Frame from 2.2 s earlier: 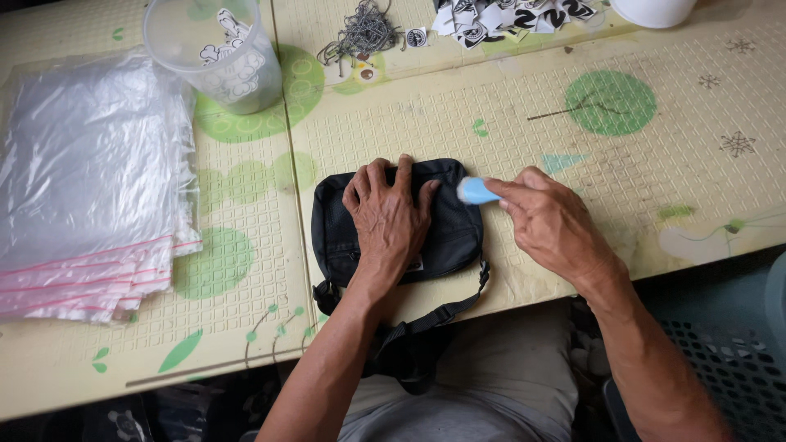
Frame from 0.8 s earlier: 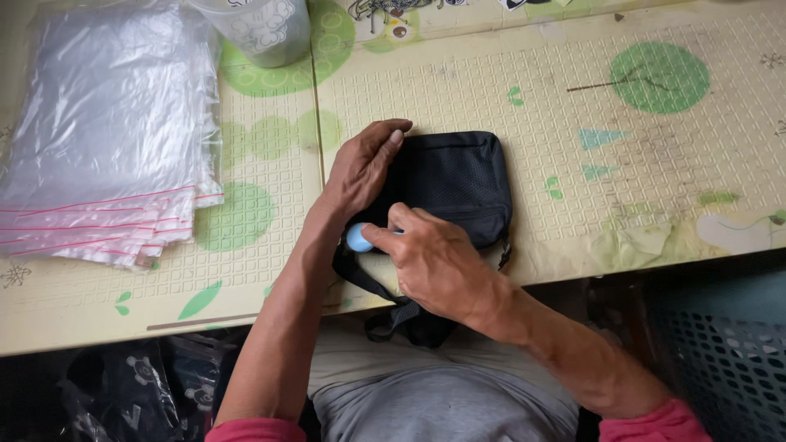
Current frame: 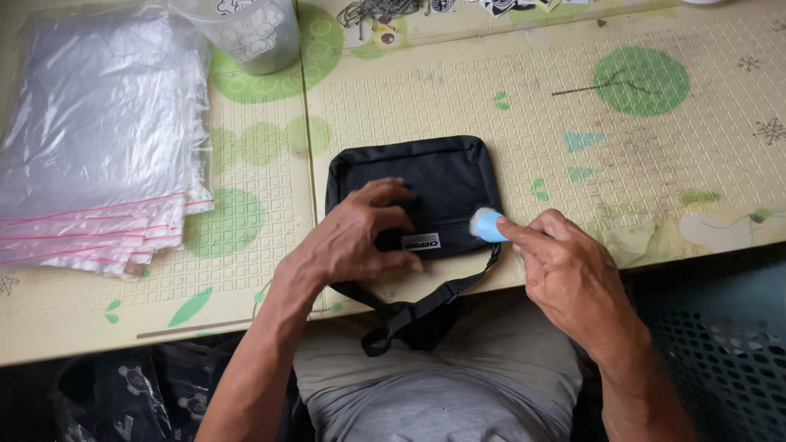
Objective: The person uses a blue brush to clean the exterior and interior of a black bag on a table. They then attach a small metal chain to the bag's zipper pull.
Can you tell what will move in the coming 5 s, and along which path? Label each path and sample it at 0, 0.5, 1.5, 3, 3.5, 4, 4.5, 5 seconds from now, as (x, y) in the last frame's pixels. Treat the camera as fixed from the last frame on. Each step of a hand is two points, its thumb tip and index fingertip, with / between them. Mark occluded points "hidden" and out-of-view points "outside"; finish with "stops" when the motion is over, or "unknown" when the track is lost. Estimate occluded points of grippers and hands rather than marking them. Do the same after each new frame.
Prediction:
blue brush: (496, 228) (495, 225) (423, 259) (522, 228) (389, 250) (497, 242) (380, 251) (487, 236)
left hand: (419, 268)/(411, 233) (407, 246)/(407, 245) (403, 238)/(397, 240) (404, 228)/(400, 231) (399, 217)/(388, 228) (402, 217)/(390, 226) (402, 203)/(380, 220) (402, 210)/(389, 222)
right hand: (522, 244)/(498, 220) (521, 243)/(496, 215) (450, 269)/(419, 252) (526, 243)/(525, 208) (418, 266)/(390, 243) (515, 264)/(499, 238) (410, 272)/(379, 242) (499, 253)/(492, 227)

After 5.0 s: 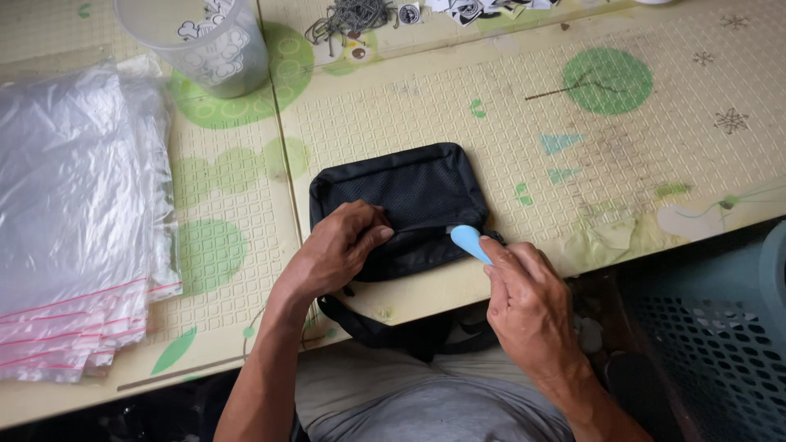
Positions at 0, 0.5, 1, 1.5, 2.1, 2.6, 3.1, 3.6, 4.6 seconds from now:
blue brush: (478, 248) (499, 252) (541, 235) (515, 250) (558, 238) (524, 242) (499, 244) (494, 240) (504, 241)
left hand: (389, 228)/(377, 241) (393, 234)/(386, 243) (482, 243)/(496, 224) (499, 232)/(501, 229) (492, 255)/(495, 226) (495, 254)/(498, 226) (495, 259)/(495, 208) (498, 262)/(494, 221) (489, 259)/(494, 235)
right hand: (491, 264)/(482, 239) (524, 283)/(500, 251) (520, 255)/(542, 227) (524, 257)/(518, 245) (570, 243)/(553, 229) (531, 239)/(513, 227) (490, 257)/(488, 223) (480, 258)/(494, 238) (515, 257)/(512, 227)

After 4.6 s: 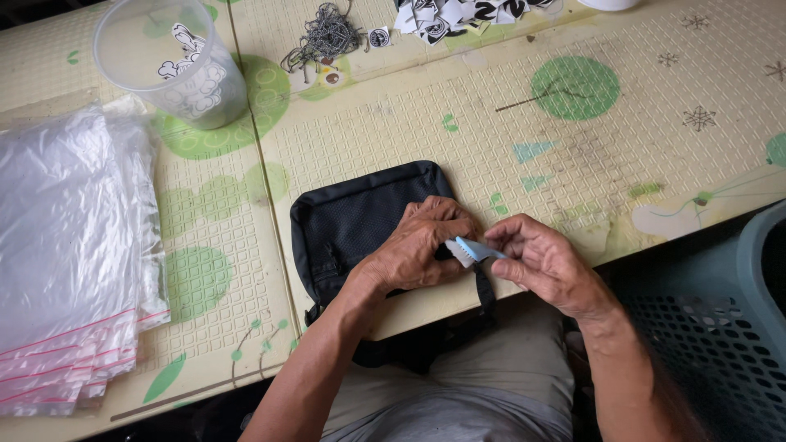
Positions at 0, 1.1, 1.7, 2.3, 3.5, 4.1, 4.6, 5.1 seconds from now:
blue brush: (479, 252) (508, 270) (504, 265) (499, 259) (505, 248) (504, 255) (507, 247) (501, 287)
left hand: (465, 270)/(468, 247) (481, 271)/(469, 241) (478, 270)/(471, 245) (475, 273)/(470, 248) (479, 243)/(470, 245) (475, 253)/(465, 245) (475, 249)/(467, 243) (480, 242)/(470, 244)
right hand: (489, 267)/(486, 238) (520, 276)/(502, 262) (512, 264)/(499, 259) (507, 254)/(493, 252) (513, 261)/(504, 241) (500, 262)/(494, 242) (492, 257)/(502, 224) (505, 299)/(491, 267)

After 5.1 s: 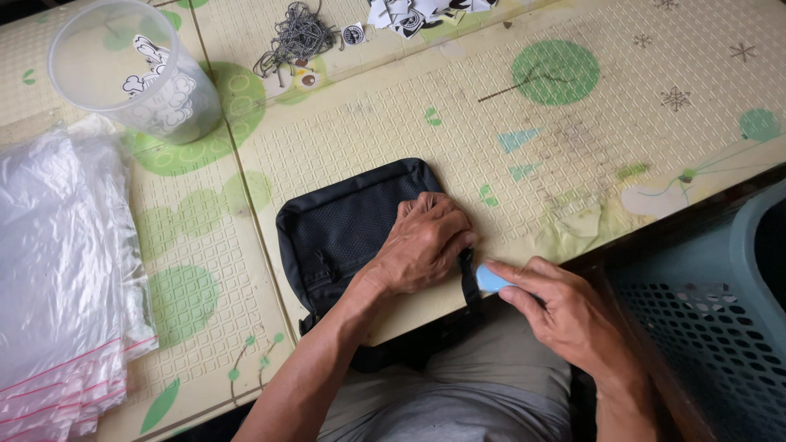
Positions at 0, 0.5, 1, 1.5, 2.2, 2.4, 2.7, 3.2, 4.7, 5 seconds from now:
black shoulder bag: (365, 233) (367, 228) (368, 184) (364, 183) (358, 180) (359, 179) (358, 180) (367, 180) (383, 166) (381, 163)
blue brush: (499, 281) (476, 260) (463, 196) (430, 222) (340, 249) (313, 274) (348, 250) (404, 205) (332, 271) (339, 311)
left hand: (474, 237)/(463, 239) (469, 238)/(459, 240) (440, 171)/(441, 167) (365, 235)/(361, 232) (340, 214)/(344, 222) (340, 210)/(343, 218) (342, 214)/(343, 216) (334, 243)/(323, 231) (332, 221)/(335, 222) (331, 223)/(330, 220)
right hand: (503, 293)/(486, 262) (470, 263)/(469, 219) (476, 201)/(472, 165) (438, 233)/(433, 212) (350, 260)/(341, 245) (321, 281)/(307, 269) (364, 258)/(350, 248) (417, 213)/(407, 198) (338, 272)/(327, 271) (345, 306)/(331, 308)

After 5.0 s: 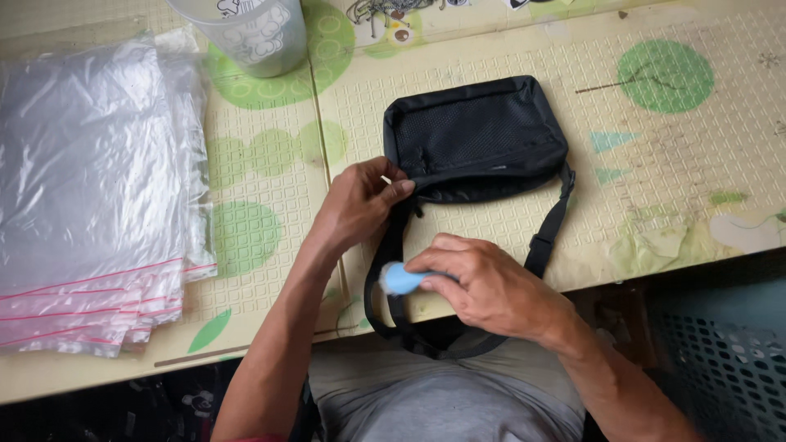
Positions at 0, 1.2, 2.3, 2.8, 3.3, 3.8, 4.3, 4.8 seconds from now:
blue brush: (411, 279) (492, 186) (436, 205) (425, 209) (640, 164) (595, 175) (603, 263) (572, 239)
left hand: (408, 189)/(405, 187) (428, 194)/(411, 190) (439, 220)/(420, 195) (429, 216)/(408, 186) (388, 224)/(388, 198) (493, 210)/(504, 187) (489, 192)/(497, 184) (496, 195)/(490, 188)
right hand: (419, 275)/(403, 274) (496, 190)/(485, 176) (448, 209)/(433, 203) (437, 220)/(422, 209) (646, 180)/(646, 154) (603, 193)/(597, 171) (609, 265)/(595, 249) (577, 238)/(558, 229)

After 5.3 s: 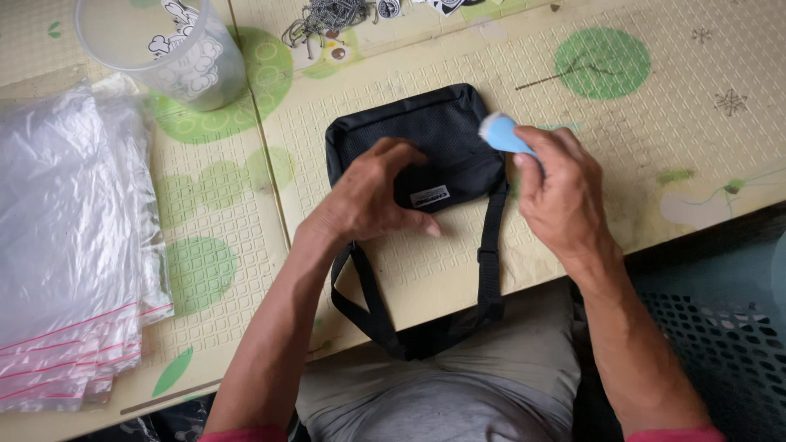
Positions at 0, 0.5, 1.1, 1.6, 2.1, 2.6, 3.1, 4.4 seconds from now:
blue brush: (513, 140) (482, 191) (583, 163) stops
left hand: (436, 229)/(425, 161) (411, 229)/(412, 181) (403, 191)/(402, 191) (400, 163)/(402, 182) (392, 152)/(404, 183) (411, 179)/(407, 188) (416, 195)/(416, 191) (433, 188)/(422, 162)
right hand: (524, 154)/(513, 129) (494, 206)/(484, 182) (359, 227)/(369, 223) (358, 224)/(368, 223) (363, 225)/(366, 217) (392, 232)/(394, 224) (485, 212)/(473, 211) (457, 169)/(463, 147)

